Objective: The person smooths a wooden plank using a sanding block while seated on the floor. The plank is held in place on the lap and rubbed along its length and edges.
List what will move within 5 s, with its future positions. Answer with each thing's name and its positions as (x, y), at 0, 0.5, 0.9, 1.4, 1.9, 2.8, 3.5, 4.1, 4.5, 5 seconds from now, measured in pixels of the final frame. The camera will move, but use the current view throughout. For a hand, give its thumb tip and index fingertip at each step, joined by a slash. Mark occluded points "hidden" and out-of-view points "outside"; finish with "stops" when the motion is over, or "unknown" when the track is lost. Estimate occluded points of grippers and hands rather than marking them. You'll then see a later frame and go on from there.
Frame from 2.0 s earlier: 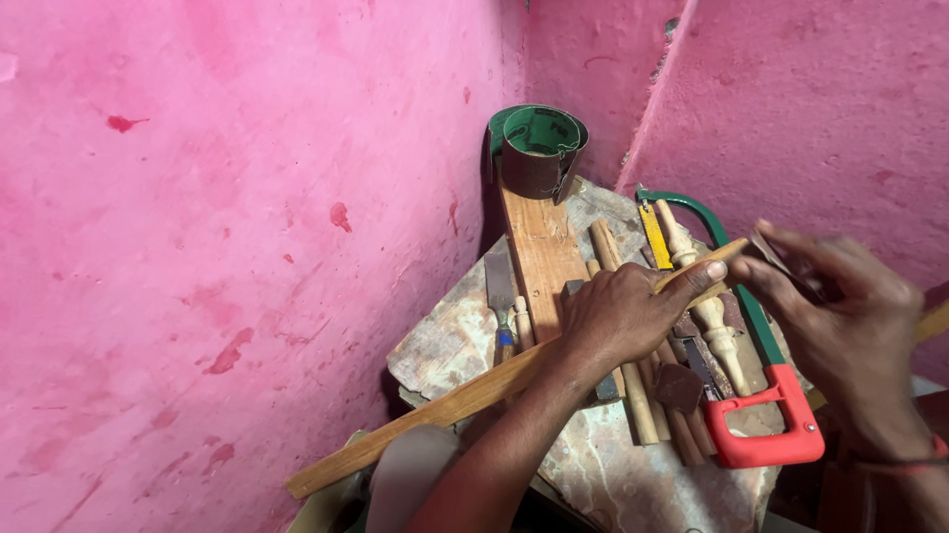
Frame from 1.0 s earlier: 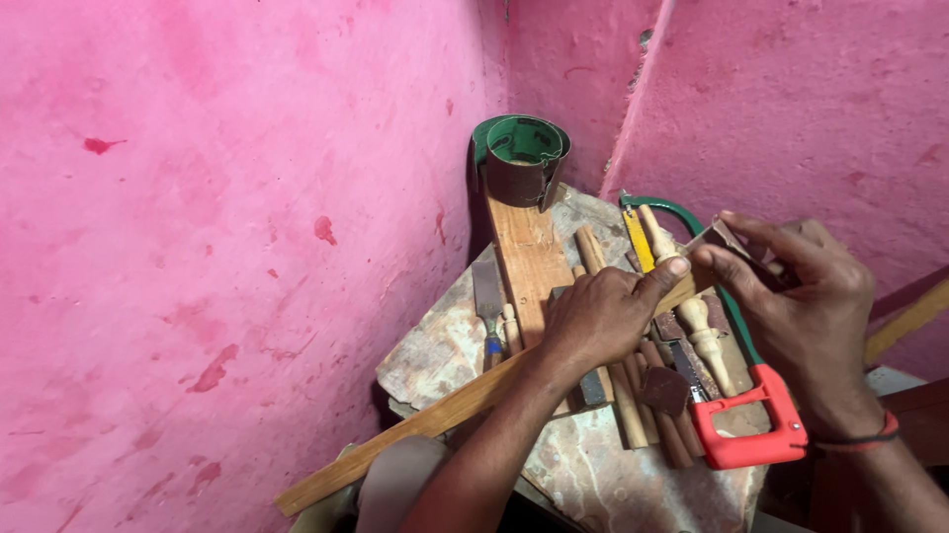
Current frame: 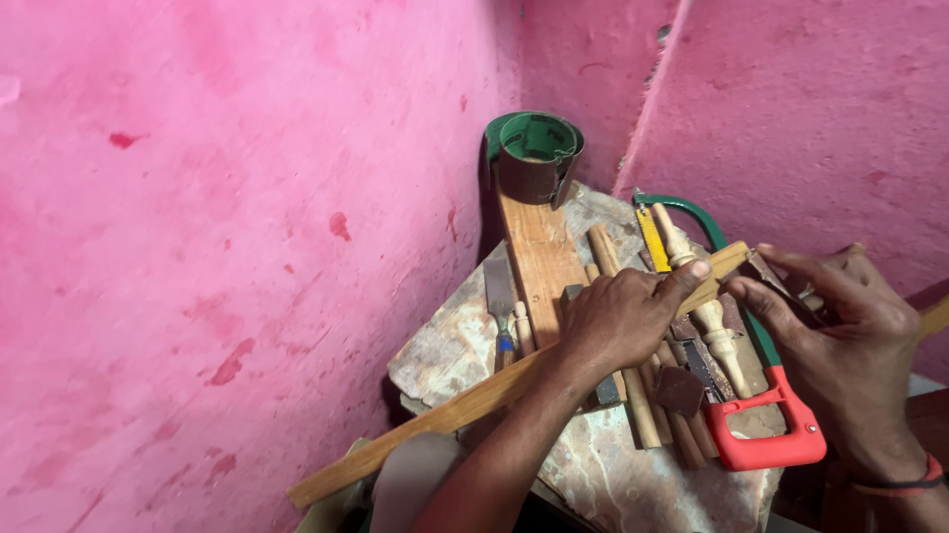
long thin wooden plank: (517, 378) (517, 376) (517, 375) (487, 395) (503, 384) (515, 378) (516, 377) (504, 383) (506, 385) (510, 379)
brown sanding block: (780, 284) (766, 274) (765, 279) (750, 272) (779, 283) (776, 268) (779, 273) (766, 287) (766, 288) (779, 290)
left hand: (701, 268)/(665, 330) (696, 267)/(658, 330) (695, 264)/(650, 336) (668, 280)/(629, 352) (683, 283)/(641, 354) (686, 276)/(640, 342) (690, 280)/(646, 351) stops
right hand: (735, 281)/(765, 239) (730, 278)/(757, 241) (727, 287)/(756, 246) (725, 276)/(736, 253) (745, 277)/(776, 270) (740, 269)/(780, 269) stops

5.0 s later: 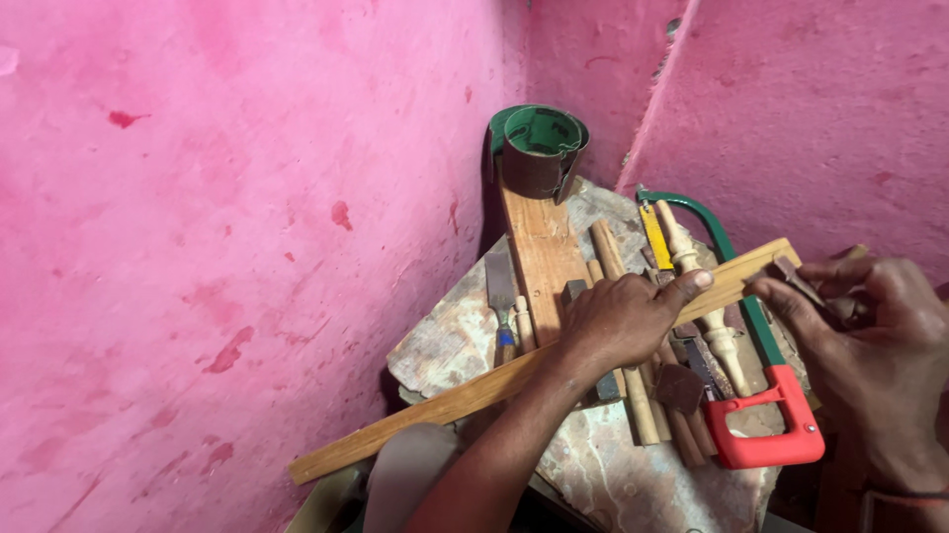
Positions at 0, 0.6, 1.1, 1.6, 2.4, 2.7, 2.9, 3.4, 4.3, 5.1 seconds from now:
brown sanding block: (802, 289) (792, 256) (814, 285) (836, 282) (822, 286) (800, 295) (785, 266) (774, 267) (787, 289) (897, 224)
right hand: (758, 274)/(806, 274) (761, 264)/(808, 259) (769, 282)/(820, 274) (781, 278)/(831, 266) (766, 268)/(822, 279) (760, 283)/(813, 282) (746, 273)/(791, 268) (743, 279)/(789, 272) (747, 286)/(798, 281) (848, 243)/(860, 247)

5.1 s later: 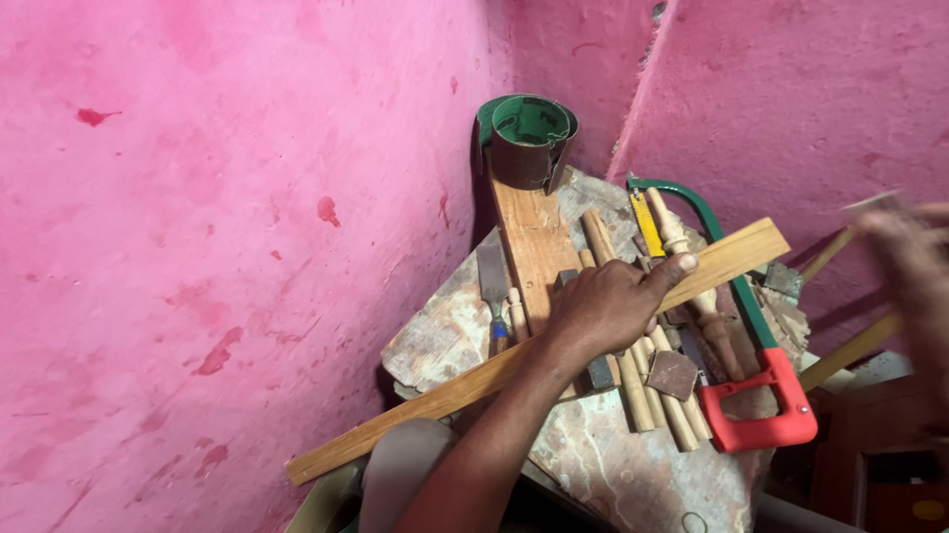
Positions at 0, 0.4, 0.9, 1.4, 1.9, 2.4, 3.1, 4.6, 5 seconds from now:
brown sanding block: (875, 204) (852, 202) (823, 199) (873, 189) (770, 222) (656, 294) (793, 258) (784, 246) (755, 263)
left hand: (686, 262)/(642, 333) (688, 264)/(644, 332) (691, 265)/(640, 335) (686, 265)/(643, 333) (688, 268)/(643, 336) (645, 315)/(642, 284) (688, 262)/(646, 334) (685, 265)/(636, 334) (682, 262)/(643, 331)
right hand: (827, 225)/(839, 229) (821, 231)/(838, 232) (797, 231)/(823, 227) (806, 224)/(830, 213) (766, 232)/(789, 216) (635, 308)/(653, 273) (762, 264)/(801, 243) (748, 249)/(792, 256) (732, 265)/(775, 270)

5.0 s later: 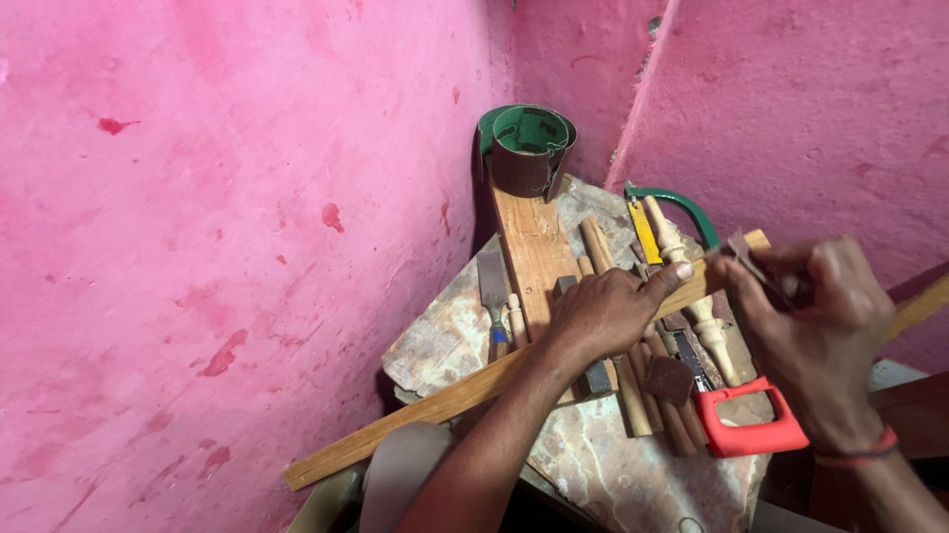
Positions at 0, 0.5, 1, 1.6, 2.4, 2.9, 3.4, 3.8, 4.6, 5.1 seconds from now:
long thin wooden plank: (512, 369) (519, 365) (521, 365) (513, 371) (516, 371) (514, 372) (515, 371) (518, 371) (515, 368) (483, 385)
brown sanding block: (758, 269) (764, 289) (749, 262) (758, 294) (761, 296) (753, 292) (740, 267) (744, 265) (750, 262) (752, 260)
left hand: (686, 269)/(648, 336) (695, 267)/(646, 333) (691, 266)/(646, 335) (686, 272)/(649, 337) (689, 273)/(649, 335) (691, 274)/(662, 320) (691, 270)/(665, 309) (690, 270)/(661, 318) (690, 270)/(663, 326) (674, 280)/(652, 326)
right hand: (735, 271)/(777, 277) (724, 271)/(769, 273) (714, 266)/(756, 269) (722, 279)/(766, 276) (726, 280)/(771, 275) (711, 280)/(754, 278) (707, 275)/(752, 277) (710, 271)/(754, 274) (719, 269)/(760, 268) (730, 265)/(773, 264)

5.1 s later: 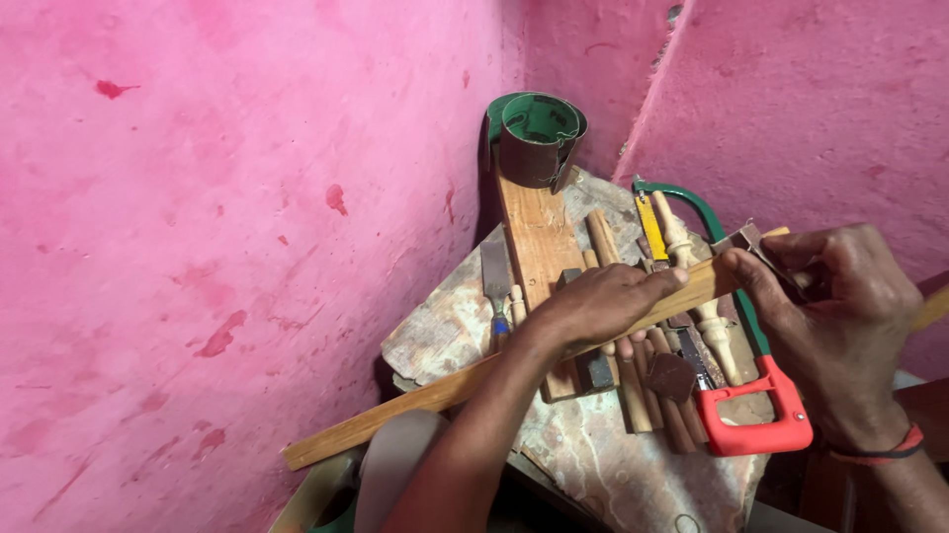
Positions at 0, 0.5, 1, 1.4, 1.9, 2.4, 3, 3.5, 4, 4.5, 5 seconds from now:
brown sanding block: (768, 258) (766, 297) (742, 275) (742, 274) (741, 265) (761, 297) (755, 270) (740, 298) (752, 302) (743, 284) (742, 272)
left hand: (685, 276)/(658, 322) (676, 288)/(635, 341) (682, 291)/(635, 344) (687, 289)/(634, 344) (681, 290)/(631, 342) (678, 293)/(630, 348) (687, 289)/(643, 343) (680, 290)/(633, 342) stops
right hand: (744, 262)/(790, 262) (728, 281)/(784, 283) (704, 269)/(742, 268) (702, 272)/(747, 268) (719, 283)/(759, 280) (727, 285)/(771, 277) (722, 284)/(768, 284) (709, 290)/(750, 283) (712, 286)/(755, 284) (703, 281)/(745, 272) (714, 284)/(754, 276)

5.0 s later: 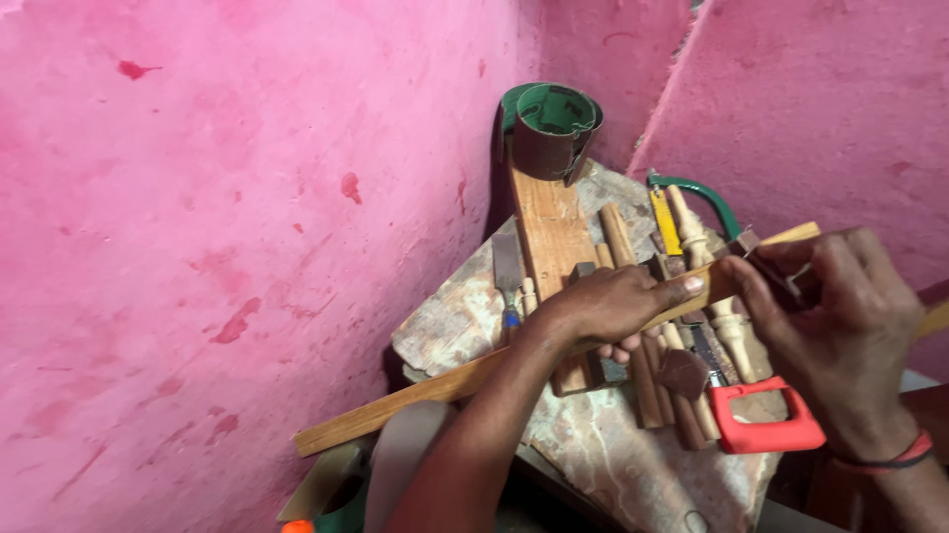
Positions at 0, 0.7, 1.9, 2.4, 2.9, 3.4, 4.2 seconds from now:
long thin wooden plank: (489, 370) (500, 366) (517, 355) (526, 350) (531, 345) (526, 353) (530, 355)
brown sanding block: (768, 266) (766, 272) (808, 236) (810, 261) (793, 258) (788, 273) (788, 288)
left hand: (697, 285)/(646, 339) (703, 287)/(654, 343) (706, 284)/(662, 328) stops
right hand: (739, 279)/(781, 271) (726, 280)/(775, 268) (811, 246)/(837, 230) (791, 267)/(829, 237) (763, 262)/(796, 238) (765, 267)/(796, 249) (760, 278)/(796, 255)

